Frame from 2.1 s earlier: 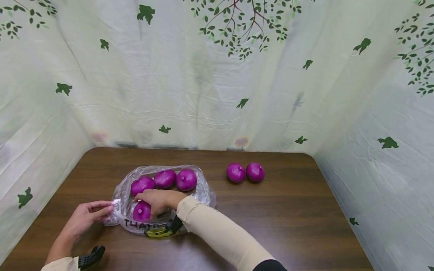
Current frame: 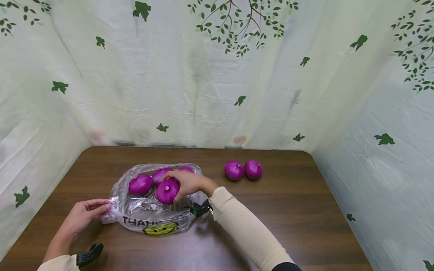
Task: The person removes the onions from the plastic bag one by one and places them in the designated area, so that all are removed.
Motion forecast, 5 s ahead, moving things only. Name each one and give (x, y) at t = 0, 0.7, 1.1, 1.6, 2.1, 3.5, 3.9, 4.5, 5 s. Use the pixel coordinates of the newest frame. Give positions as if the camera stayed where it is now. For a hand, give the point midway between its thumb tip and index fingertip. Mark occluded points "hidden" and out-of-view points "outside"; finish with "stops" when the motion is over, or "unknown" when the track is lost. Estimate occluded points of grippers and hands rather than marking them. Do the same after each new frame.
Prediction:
purple onion: (168, 191) (184, 186) (191, 184) (203, 180) (215, 178) (253, 170) (262, 168) (273, 168) (274, 171)
right hand: (163, 192) (178, 186) (185, 184) (198, 179) (210, 177) (247, 170) (257, 168) (268, 168) (268, 170)

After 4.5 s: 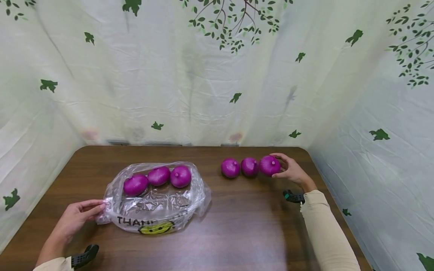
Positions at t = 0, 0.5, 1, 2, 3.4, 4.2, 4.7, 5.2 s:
right hand: (264, 166) (265, 167) (264, 169) (264, 168) (252, 158) (228, 158) (213, 160) (198, 163)

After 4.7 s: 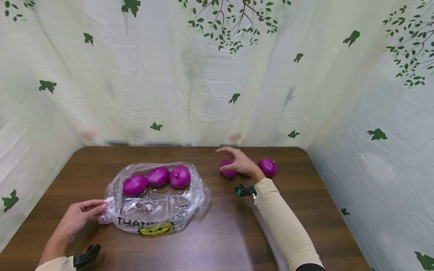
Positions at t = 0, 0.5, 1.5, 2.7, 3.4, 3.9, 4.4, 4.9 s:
purple onion: (180, 177) (180, 177) (180, 177) (178, 179) (179, 180) (179, 179) (185, 176) (192, 172)
right hand: (212, 160) (197, 164) (175, 173) (172, 179) (172, 179) (173, 178) (179, 176) (187, 172)

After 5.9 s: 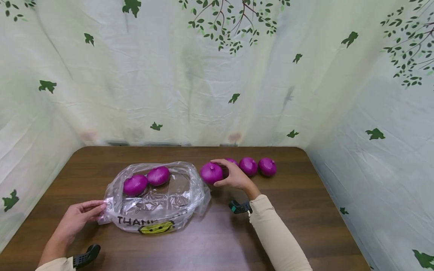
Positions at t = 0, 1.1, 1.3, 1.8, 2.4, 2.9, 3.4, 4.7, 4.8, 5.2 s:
purple onion: (212, 173) (227, 181) (228, 182) stops
right hand: (206, 173) (222, 180) (224, 182) (226, 185) (227, 185) (227, 185) (228, 186) (215, 171) (212, 171) (199, 170)

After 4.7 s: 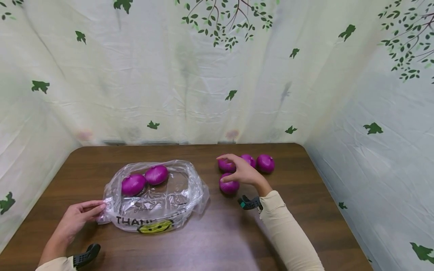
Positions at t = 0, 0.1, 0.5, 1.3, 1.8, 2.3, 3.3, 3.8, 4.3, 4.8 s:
right hand: (213, 169) (210, 169) (197, 168) (179, 169) (170, 173) (163, 173) (148, 177) (148, 181) (148, 181) (152, 182)

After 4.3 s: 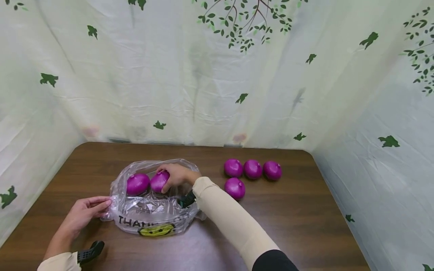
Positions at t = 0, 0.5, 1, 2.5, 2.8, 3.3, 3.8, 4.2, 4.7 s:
purple onion: (160, 181) (165, 182) (173, 184) (200, 182) (207, 181) (219, 180) (234, 174) (246, 174) (254, 176)
right hand: (153, 182) (158, 183) (166, 184) (192, 183) (198, 181) (211, 180) (225, 174) (238, 173) (246, 176)

